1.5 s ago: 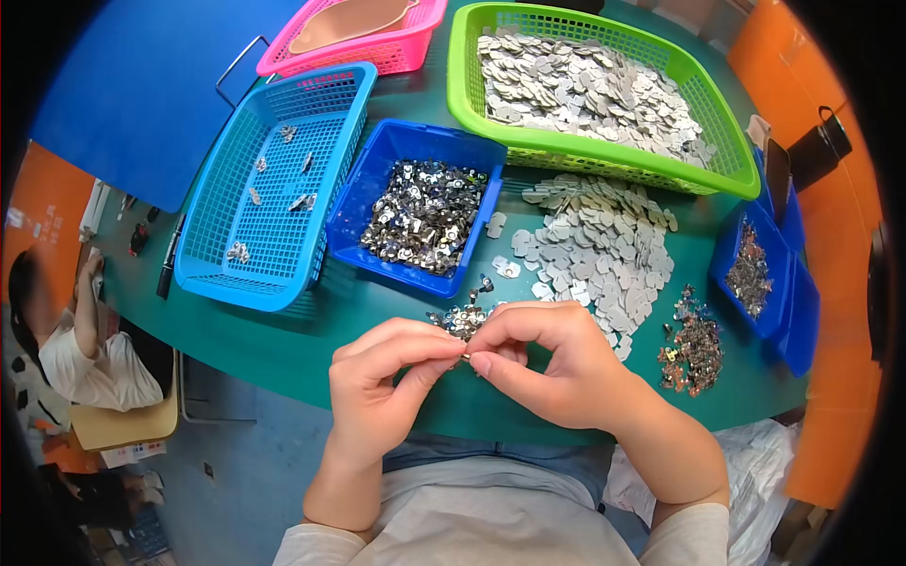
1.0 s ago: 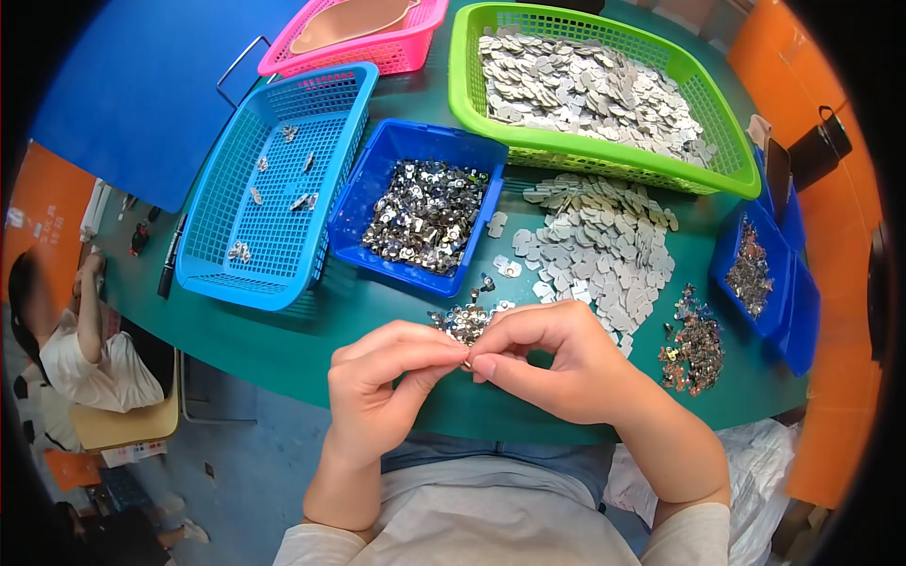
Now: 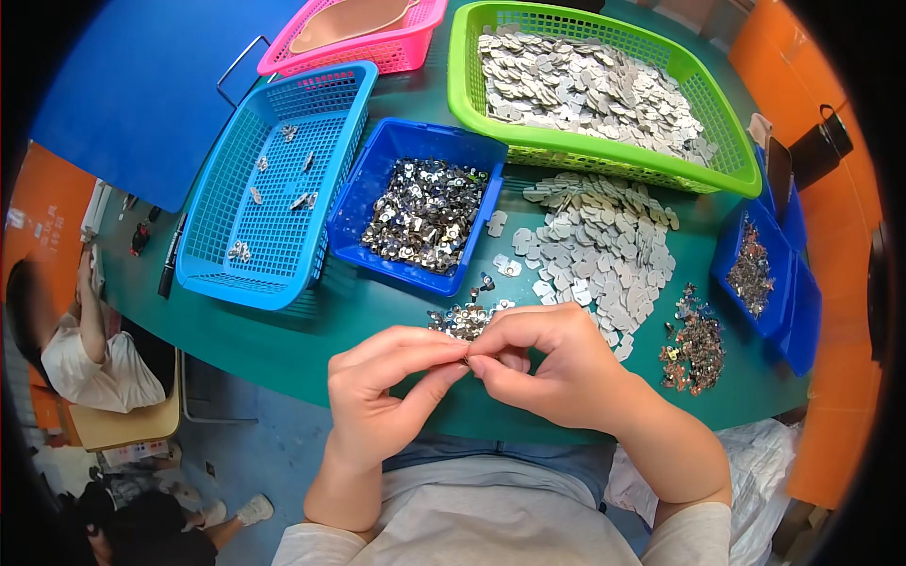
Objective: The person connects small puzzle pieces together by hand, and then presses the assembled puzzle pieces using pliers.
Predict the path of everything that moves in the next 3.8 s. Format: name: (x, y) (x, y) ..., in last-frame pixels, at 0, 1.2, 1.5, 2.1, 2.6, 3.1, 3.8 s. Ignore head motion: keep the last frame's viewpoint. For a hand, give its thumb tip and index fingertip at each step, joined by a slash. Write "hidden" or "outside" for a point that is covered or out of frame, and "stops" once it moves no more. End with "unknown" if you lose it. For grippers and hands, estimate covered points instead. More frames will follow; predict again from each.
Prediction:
left hand: (454, 366)/(460, 346) (444, 369)/(447, 343) (430, 353)/(440, 340) (423, 364)/(422, 352) (417, 359)/(418, 356) (440, 355)/(448, 342) (447, 351)/(446, 340)
right hand: (478, 368)/(473, 365) (484, 357)/(484, 335) (498, 342)/(493, 334) (498, 358)/(495, 349) (466, 369)/(459, 349) (471, 361)/(470, 353) (483, 342)/(480, 332)

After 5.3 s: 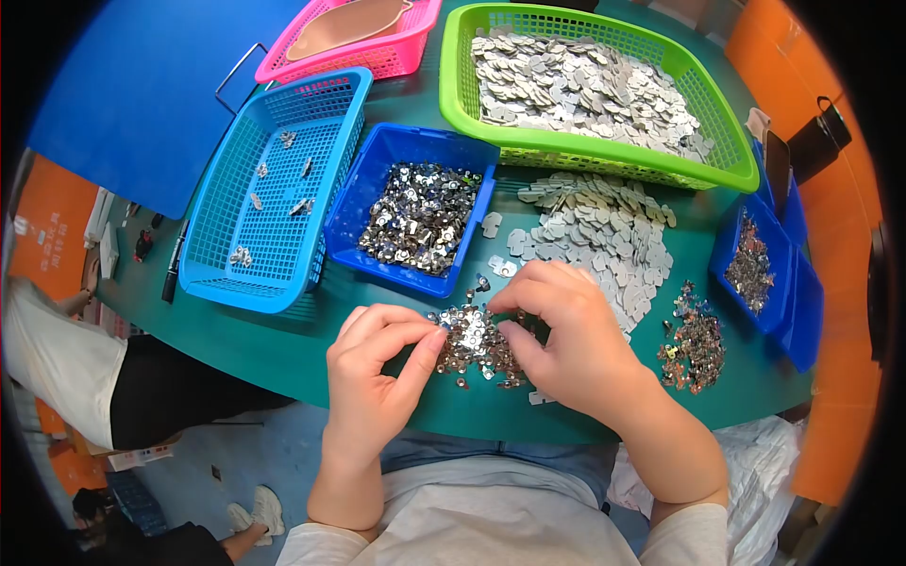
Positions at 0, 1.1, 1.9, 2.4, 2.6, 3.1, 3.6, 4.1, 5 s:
left hand: (433, 339)/(434, 329) (453, 352)/(464, 332) (473, 356)/(470, 348) (474, 357)/(471, 349) (468, 351)/(467, 345) (444, 374)/(441, 336) (450, 345)/(453, 335) (430, 341)/(436, 317) (421, 346)/(424, 326)
right hand: (500, 326)/(503, 315) (496, 371)/(487, 357) (488, 339)/(486, 338) (491, 344)/(483, 340) (488, 349)/(481, 339) (541, 360)/(538, 342) (509, 337)/(501, 331) (518, 373)/(507, 330) (505, 325)/(490, 316)

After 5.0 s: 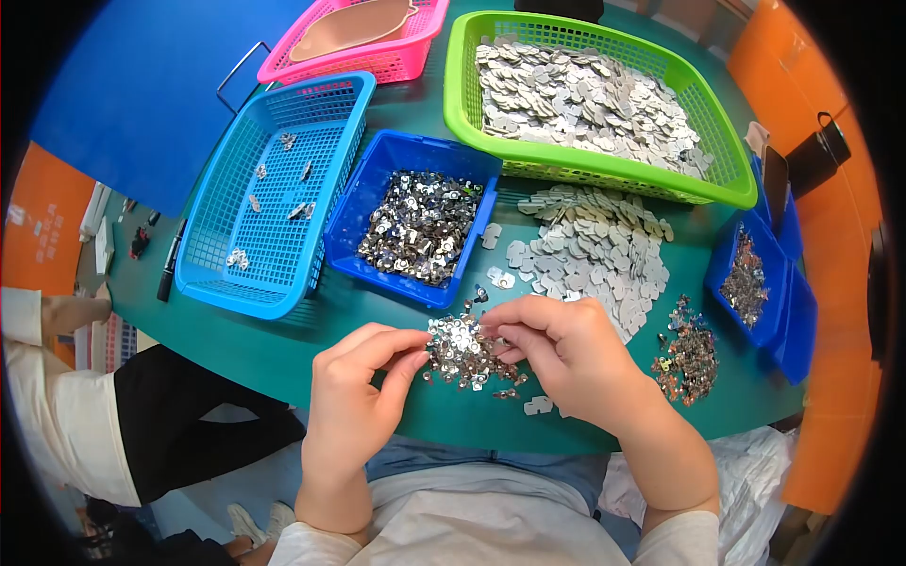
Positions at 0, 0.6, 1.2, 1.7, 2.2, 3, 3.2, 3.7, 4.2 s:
left hand: (421, 355)/(424, 335) (421, 339)/(422, 324) (410, 339)/(413, 333) (428, 338)/(421, 330) (430, 340)/(430, 324) (429, 349)/(428, 326) (403, 345)/(405, 323) (418, 349)/(418, 339) (466, 358)/(470, 338)
right hand: (505, 336)/(490, 326) (516, 342)/(497, 310) (505, 354)/(499, 336) (511, 352)/(510, 344) (507, 356)/(510, 347) (509, 349)/(503, 340) (510, 337)/(498, 330) (509, 342)/(502, 335) (506, 347)/(497, 336)

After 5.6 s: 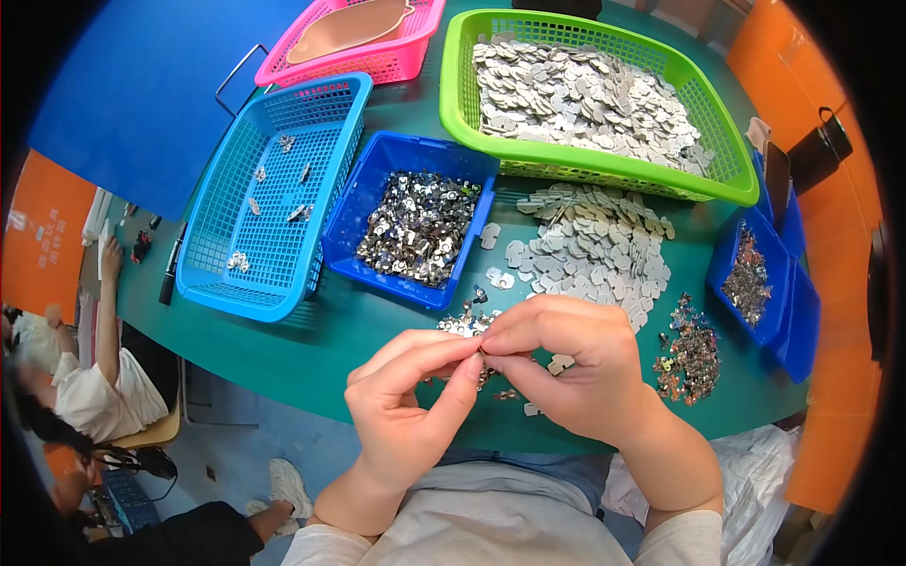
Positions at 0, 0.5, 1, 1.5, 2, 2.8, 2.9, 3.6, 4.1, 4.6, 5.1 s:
left hand: (475, 363)/(477, 338) (477, 366)/(477, 339) (475, 365)/(477, 339) (451, 350)/(449, 332) (434, 372)/(436, 356) (467, 379)/(475, 364) (470, 377)/(473, 364) (472, 379)/(471, 369) (465, 371)/(468, 358) (449, 395)/(430, 341) (463, 396)/(420, 332)
right hand: (494, 359)/(490, 350) (493, 362)/(489, 350) (490, 362)/(489, 351) (507, 341)/(502, 334) (502, 392)/(504, 381) (501, 375)/(499, 358) (500, 375)/(497, 360) (500, 373)/(495, 364) (499, 365)/(488, 351) (535, 344)/(530, 315) (515, 385)/(517, 342)

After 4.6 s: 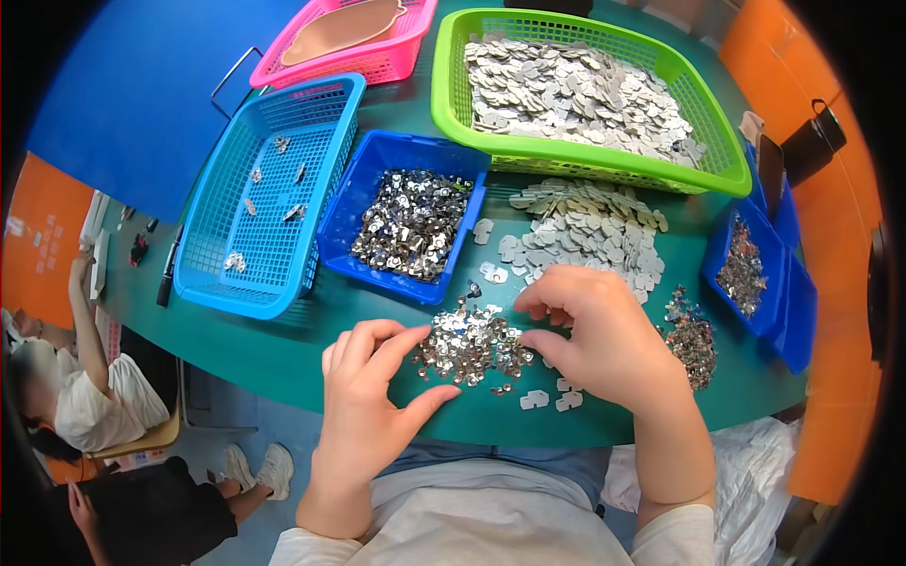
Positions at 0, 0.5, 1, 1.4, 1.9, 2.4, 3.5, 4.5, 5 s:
left hand: (446, 390)/(426, 336) (459, 391)/(416, 328) (432, 345)/(427, 332) (436, 340)/(433, 330) (454, 340)/(450, 328) (448, 341)/(448, 332) (447, 352)/(438, 333) (456, 357)/(421, 348) (447, 347)/(428, 330)
right hand: (529, 337)/(524, 309) (511, 379)/(512, 336) (488, 299)/(491, 285) (483, 299)/(486, 293) (479, 336)/(479, 324) (471, 348)/(469, 345) (464, 348)/(463, 336) (465, 346)/(468, 344) (479, 343)/(480, 341)

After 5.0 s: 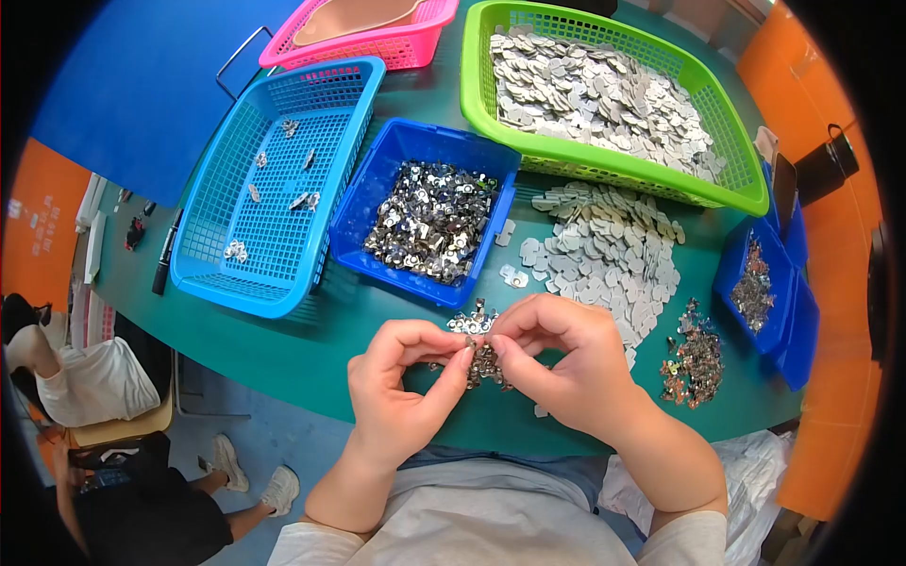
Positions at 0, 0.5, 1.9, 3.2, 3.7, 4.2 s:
left hand: (465, 353)/(447, 336) (465, 353)/(450, 328) (466, 355)/(473, 335) stops

